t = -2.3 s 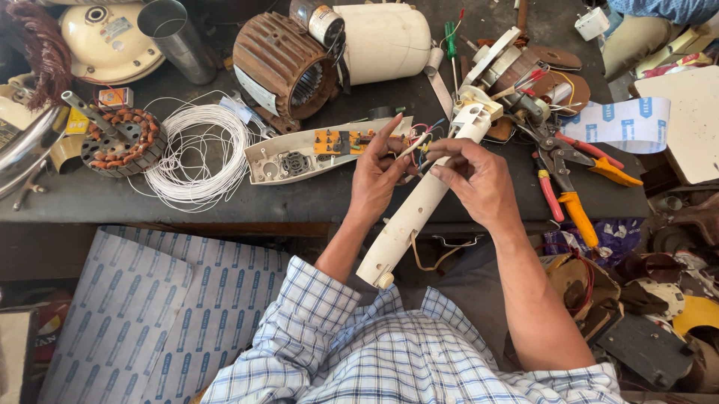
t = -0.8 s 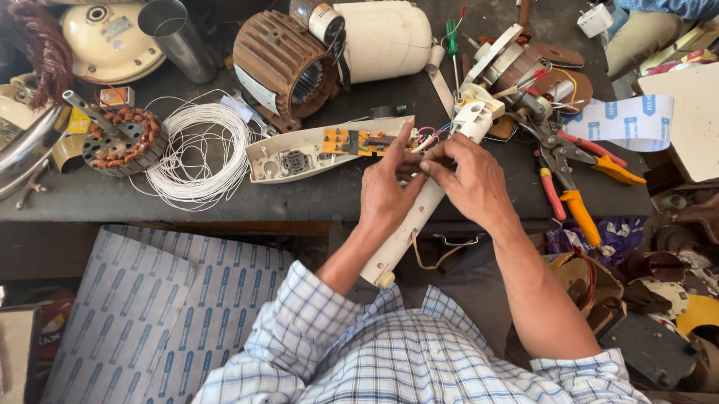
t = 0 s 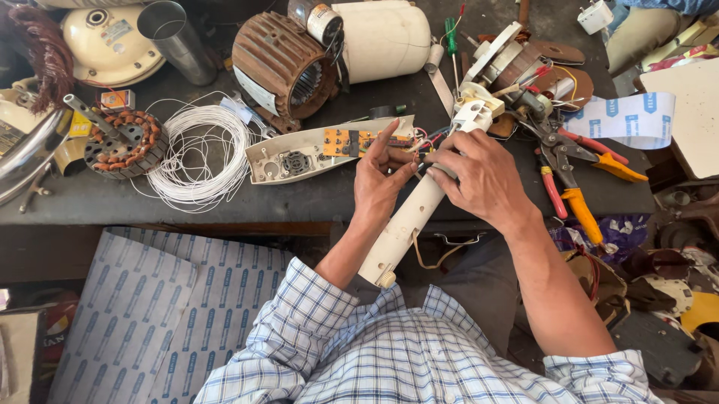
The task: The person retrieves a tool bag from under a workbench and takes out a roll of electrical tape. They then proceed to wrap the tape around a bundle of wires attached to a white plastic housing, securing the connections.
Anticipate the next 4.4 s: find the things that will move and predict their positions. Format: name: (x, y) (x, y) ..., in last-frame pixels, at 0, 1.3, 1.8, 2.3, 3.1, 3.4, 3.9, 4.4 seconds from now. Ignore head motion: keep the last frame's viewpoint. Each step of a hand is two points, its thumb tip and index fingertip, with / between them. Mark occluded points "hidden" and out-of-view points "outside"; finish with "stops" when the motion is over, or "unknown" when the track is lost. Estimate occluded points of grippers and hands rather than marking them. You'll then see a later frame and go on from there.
bundle of colored wires: (425, 143) (428, 146) (430, 146) (430, 144) (410, 141) stops
strip of black electrical tape: (431, 167) (416, 176) (417, 175) (426, 165) (415, 165) (410, 166) (416, 169) (417, 166)
right hand: (431, 173)/(431, 159) (457, 183)/(467, 173) (459, 184)/(462, 172) (444, 167)/(440, 156) (421, 158)/(413, 116) (415, 158)/(400, 99) (421, 166)/(404, 110) (416, 176)/(403, 116)

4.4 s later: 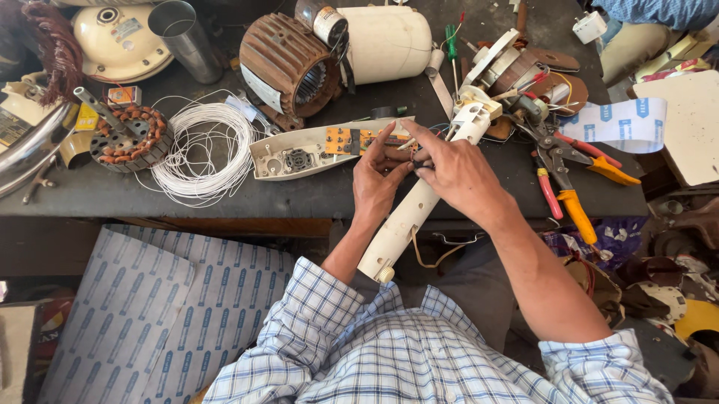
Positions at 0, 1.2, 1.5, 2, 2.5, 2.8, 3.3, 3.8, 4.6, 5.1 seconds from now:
bundle of colored wires: (412, 144) (422, 145) (419, 146) (416, 147) (416, 147) (419, 144) (422, 145) (422, 143) (429, 141) (421, 144)
left hand: (411, 168)/(393, 123) (418, 170)/(401, 126) (417, 174)/(406, 129) (416, 183)/(396, 127) (416, 175)/(399, 124) (411, 173)/(378, 118) (414, 167)/(377, 126) (409, 175)/(382, 117) (418, 167)/(390, 111) (414, 167)/(384, 113)
right hand: (418, 174)/(406, 115) (432, 172)/(423, 120) (427, 179)/(420, 125) (424, 180)/(414, 119) (423, 172)/(420, 129) (417, 170)/(424, 121) (424, 166)/(434, 122) (418, 160)/(437, 119) (442, 155)/(452, 115) (433, 162)/(430, 135)

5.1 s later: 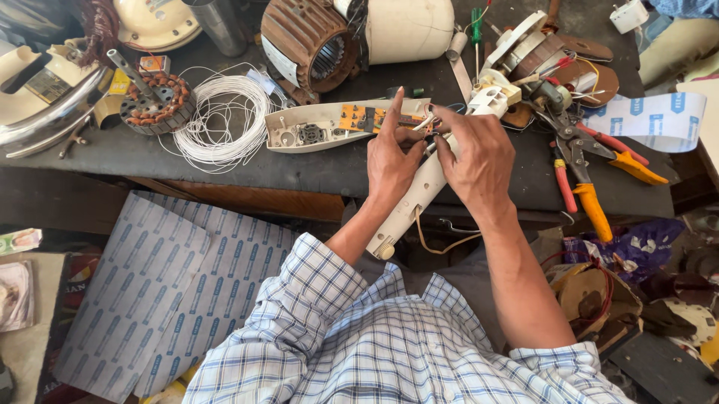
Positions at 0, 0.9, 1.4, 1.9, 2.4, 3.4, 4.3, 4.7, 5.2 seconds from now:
right hand: (440, 140)/(438, 112) (439, 156)/(446, 146) (439, 162)/(447, 151) (432, 155)/(443, 144) (430, 151)/(436, 137) (433, 145)/(448, 119) (449, 129)/(452, 99) (443, 141)/(446, 111) (432, 146)/(452, 105)

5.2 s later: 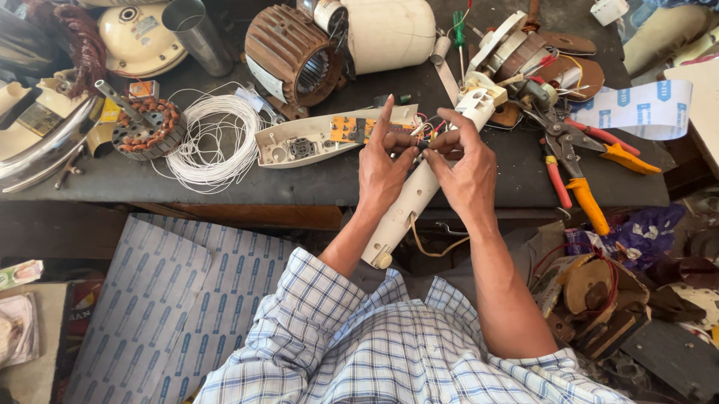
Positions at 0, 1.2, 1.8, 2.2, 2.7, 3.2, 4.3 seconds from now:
left hand: (416, 152)/(388, 97) (414, 151)/(380, 89) (420, 152)/(385, 91) (424, 160)/(392, 111) (412, 151)/(393, 107) (412, 147)/(396, 102) (420, 154)/(401, 119)
right hand: (425, 153)/(441, 112) (425, 153)/(446, 122) (428, 157)/(457, 123) (428, 158)/(463, 110) (436, 155)/(447, 127) (419, 158)/(436, 120) (418, 146)/(437, 123)

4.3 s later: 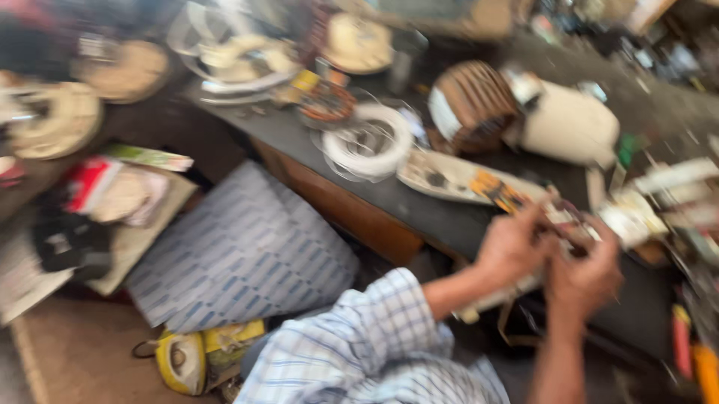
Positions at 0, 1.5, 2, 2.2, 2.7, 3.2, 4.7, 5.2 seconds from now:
left hand: (554, 240)/(551, 202) (539, 234)/(551, 185) (541, 234)/(555, 177) (544, 236)/(563, 176) (541, 235)/(555, 182) (545, 241)/(549, 189) (545, 230)/(539, 185) (497, 217)/(501, 189)
right hand: (553, 232)/(585, 221) (551, 240)/(561, 230) (552, 239)/(563, 236) (551, 243)/(564, 240) (552, 245)/(562, 241) (555, 260)/(557, 236) (549, 239)/(559, 232) (541, 235)/(555, 237)

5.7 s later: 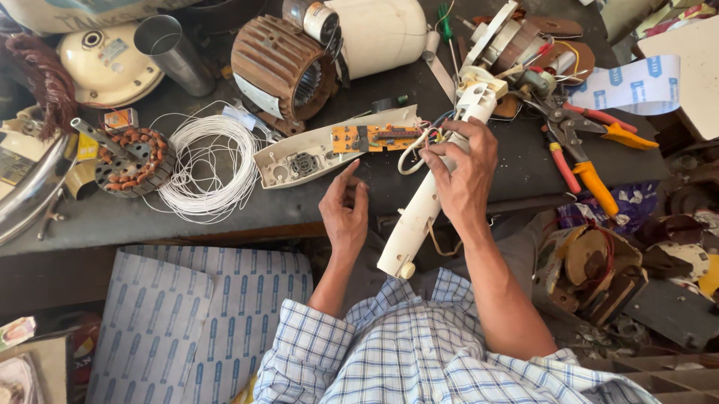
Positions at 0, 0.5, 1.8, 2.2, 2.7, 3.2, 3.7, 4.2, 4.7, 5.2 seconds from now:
left hand: (361, 185)/(356, 161) (363, 186)/(360, 164) (363, 188)/(361, 166) (362, 186)/(361, 166) (363, 187)/(362, 166) (387, 178)/(372, 143) (421, 153)/(391, 98) (412, 150)/(380, 110) (410, 157)/(389, 119) (391, 110)/(395, 61)
right hand: (423, 156)/(430, 151) (423, 151)/(432, 147) (443, 163)/(442, 147) (425, 157)/(429, 150) (419, 159)/(428, 149) (505, 182)/(507, 167) (460, 158)/(455, 141) (425, 152)/(429, 149) (432, 154)/(428, 146) (517, 198)/(517, 185)

